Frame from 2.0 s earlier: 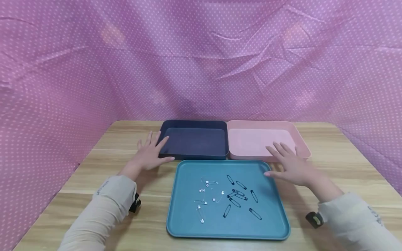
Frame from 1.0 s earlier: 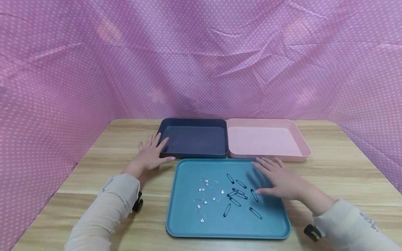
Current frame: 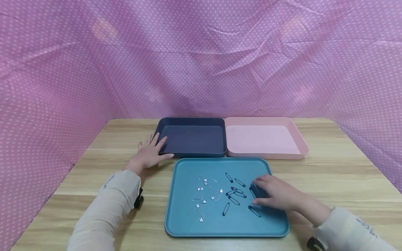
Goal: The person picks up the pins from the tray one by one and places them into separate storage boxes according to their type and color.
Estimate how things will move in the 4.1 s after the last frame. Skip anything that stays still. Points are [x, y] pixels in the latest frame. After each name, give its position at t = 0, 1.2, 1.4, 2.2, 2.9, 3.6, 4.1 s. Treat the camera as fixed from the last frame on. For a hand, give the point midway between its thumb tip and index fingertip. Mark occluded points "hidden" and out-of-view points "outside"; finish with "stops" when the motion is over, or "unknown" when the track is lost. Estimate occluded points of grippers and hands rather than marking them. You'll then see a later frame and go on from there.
black safety pin: [253, 194] [254, 190] [254, 190] [251, 185] [242, 165] [231, 151] [225, 144]
right hand: [249, 191] [252, 190] [252, 190] [250, 185] [241, 166] [230, 151] [225, 145]

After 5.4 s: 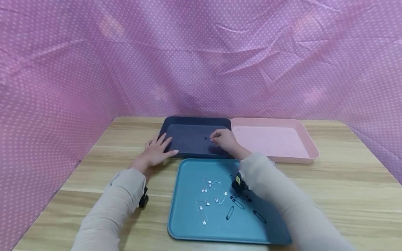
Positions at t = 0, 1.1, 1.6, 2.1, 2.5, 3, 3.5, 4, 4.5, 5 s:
black safety pin: [209, 139] [202, 144] stops
right hand: [208, 139] [201, 143] [202, 142] [205, 139] [209, 140] [215, 146] [221, 152] [229, 158] [236, 169] [241, 177]

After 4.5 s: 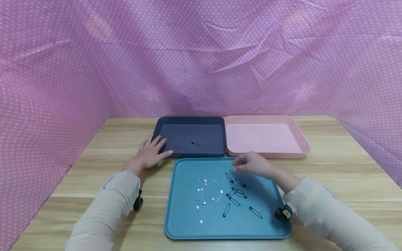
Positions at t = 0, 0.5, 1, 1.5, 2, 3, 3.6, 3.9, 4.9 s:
black safety pin: [241, 183] [241, 183] [239, 182] [238, 183] [238, 182] [233, 164] [227, 154] [224, 151] [214, 141]
right hand: [230, 167] [236, 175] [238, 182] [238, 183] [238, 182] [229, 163] [223, 153] [221, 150] [210, 140]

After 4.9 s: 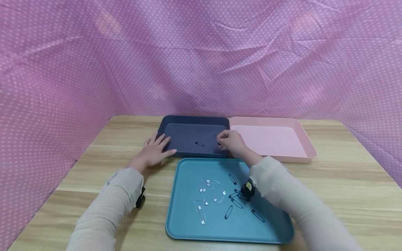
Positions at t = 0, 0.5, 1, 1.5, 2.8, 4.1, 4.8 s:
black safety pin: [219, 142] [214, 139] [210, 139] [206, 141] stops
right hand: [215, 140] [210, 138] [207, 138] [204, 140] [206, 138] [221, 153] [230, 170]

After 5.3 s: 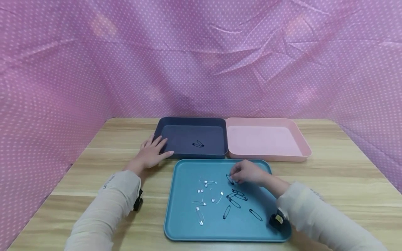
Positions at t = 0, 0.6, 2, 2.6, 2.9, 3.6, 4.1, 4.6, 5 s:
black safety pin: [230, 179] [229, 178] [222, 161] [214, 147] [212, 142] [206, 140] [202, 140] [200, 140] [199, 140]
right hand: [227, 177] [228, 178] [220, 160] [212, 147] [210, 142] [204, 139] [200, 138] stops

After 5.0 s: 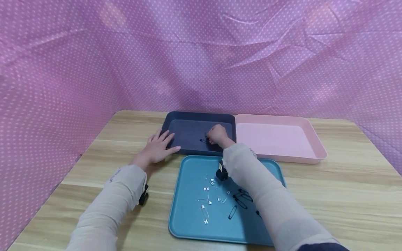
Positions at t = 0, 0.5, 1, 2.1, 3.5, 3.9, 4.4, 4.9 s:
right hand: [206, 137] [205, 136] [208, 134] [226, 151] [244, 188] stops

